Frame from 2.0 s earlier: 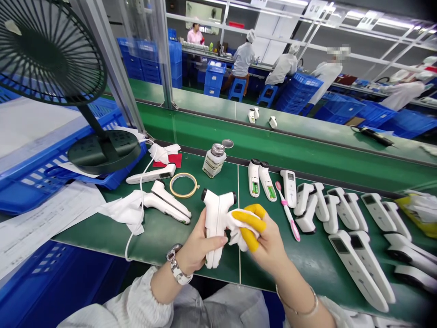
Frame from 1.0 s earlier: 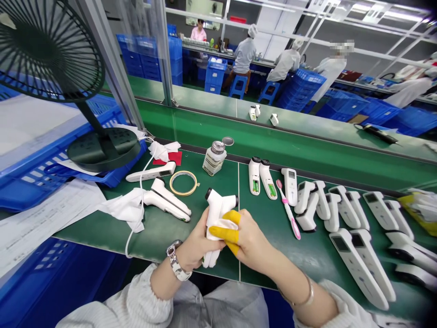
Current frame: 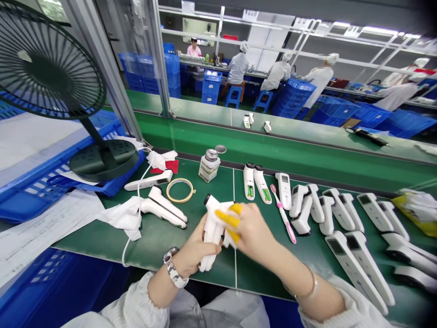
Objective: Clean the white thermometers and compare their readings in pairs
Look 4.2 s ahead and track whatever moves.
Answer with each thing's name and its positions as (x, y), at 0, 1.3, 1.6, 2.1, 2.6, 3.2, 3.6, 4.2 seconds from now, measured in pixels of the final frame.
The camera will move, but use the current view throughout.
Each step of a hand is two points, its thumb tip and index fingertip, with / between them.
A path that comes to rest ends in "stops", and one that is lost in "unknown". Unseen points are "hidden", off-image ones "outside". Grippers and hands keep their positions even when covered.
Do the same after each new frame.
white infrared thermometer: (209, 231) (183, 182) (183, 182) (185, 182) (184, 184) (198, 224) (195, 233) (191, 232)
white infrared thermometer: (218, 234) (190, 182) (191, 182) (192, 182) (191, 184) (214, 223) (213, 227) (205, 212)
white wiping cloth: (224, 219) (245, 206) stops
left hand: (221, 249)/(218, 214) (194, 190)/(191, 175) (194, 189)/(191, 174) (196, 190)/(192, 175) (196, 189)/(193, 176) (223, 244)/(206, 197) (226, 251)/(206, 206) (221, 255)/(193, 212)
right hand: (229, 222)/(223, 220) (195, 190)/(195, 189) (194, 189)/(197, 189) (196, 186)/(199, 188) (200, 179)/(201, 183) (239, 233)/(233, 225) (220, 248)/(224, 234) (210, 239)/(217, 235)

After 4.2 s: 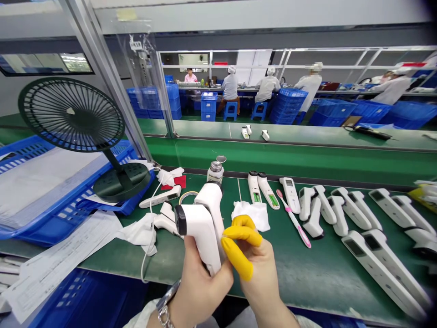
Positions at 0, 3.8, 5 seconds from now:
white infrared thermometer: (203, 239) (211, 238) (213, 239)
white infrared thermometer: (254, 187) (243, 251) (231, 242)
left hand: (233, 258)/(204, 220) (202, 224)/(218, 226) (217, 250)/(214, 224)
right hand: (221, 242)/(226, 237) (262, 251)/(234, 232) (229, 269)/(232, 234)

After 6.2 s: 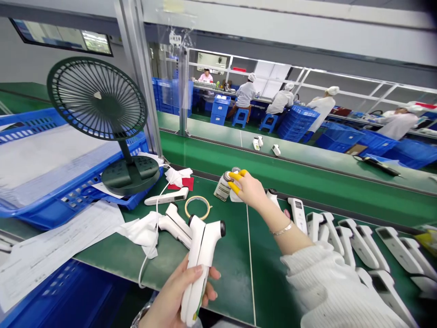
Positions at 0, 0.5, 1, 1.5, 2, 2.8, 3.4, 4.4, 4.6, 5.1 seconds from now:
white infrared thermometer: (193, 264) (192, 267) (195, 272) (197, 276) (198, 279) (201, 274) (214, 278) (213, 276) (211, 271) (213, 270)
white infrared thermometer: (206, 266) (204, 270) (208, 275) (210, 280) (211, 282) (215, 277) (228, 282) (246, 275) (235, 269) (235, 268)
white wiping cloth: (236, 187) (232, 206) (217, 251) (219, 258) (221, 257) (254, 246) stops
left hand: (203, 264)/(209, 257) (209, 285)/(207, 259) (212, 290)/(205, 253) (217, 299)/(209, 258) (218, 300)/(209, 261) (219, 298)/(219, 279) (217, 271)/(228, 264) (227, 279)/(221, 255) (218, 267)/(218, 249) (210, 261)/(214, 244)
right hand: (233, 183)/(230, 176) (236, 198)/(227, 189) (230, 254)/(213, 244) (233, 264)/(213, 252) (233, 268)/(213, 257) (248, 247)/(245, 227) (239, 262)/(230, 269) (251, 254)/(241, 247) (245, 250)/(238, 239) (249, 247)/(239, 234)

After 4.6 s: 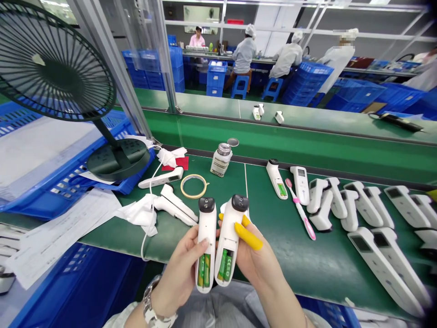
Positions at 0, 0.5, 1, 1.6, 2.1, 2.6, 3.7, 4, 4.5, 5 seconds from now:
white infrared thermometer: (206, 243) (209, 242) (209, 242) (203, 245) (199, 241) (207, 244) (203, 251) (202, 251) (205, 240) (207, 245)
white wiping cloth: (231, 214) (231, 214) (231, 214) (231, 214) (231, 214) (231, 214) (209, 223) (205, 239) (261, 222) (261, 224)
left hand: (212, 239)/(213, 223) (205, 235)/(209, 218) (205, 235)/(209, 218) (203, 237)/(212, 226) (195, 228)/(210, 238) (223, 259)/(206, 218) (221, 262)/(205, 220) (219, 259)/(207, 220) (218, 253)/(207, 219) (222, 267)/(204, 221)
right hand: (238, 222)/(232, 212) (244, 219)/(233, 207) (232, 230)/(230, 206) (242, 226)/(235, 210) (229, 244)/(231, 209) (224, 241)/(241, 207) (216, 230)/(209, 227) (217, 246)/(211, 247) (268, 226)/(268, 211) (255, 227)/(241, 218)

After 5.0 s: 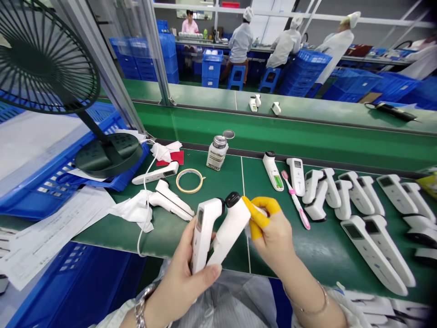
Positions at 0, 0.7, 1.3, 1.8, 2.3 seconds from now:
white infrared thermometer: (203, 239) (202, 236) (204, 241) (202, 239) (191, 232)
white wiping cloth: (257, 216) (247, 235) (250, 218) (248, 214) (248, 214)
left hand: (217, 261)/(200, 216) (217, 256)/(200, 214) (217, 256)/(208, 218) (210, 238)/(213, 220) (191, 220)/(213, 217)
right hand: (251, 220)/(237, 211) (245, 227)/(237, 218) (253, 212)/(249, 198) (225, 225)/(220, 213) (238, 219)/(232, 212)

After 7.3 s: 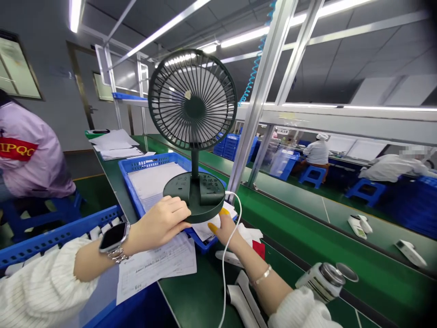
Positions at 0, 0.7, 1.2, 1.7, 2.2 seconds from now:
dark green desk fan: (195, 155) (202, 177) (223, 207) (226, 203) (230, 202)
left hand: (189, 223)/(187, 222) (201, 233)/(198, 233) (212, 248)/(209, 251) (221, 245)/(218, 243) (224, 242)/(221, 240)
right hand: (210, 224)/(209, 210) (244, 270)/(241, 251) outside outside outside

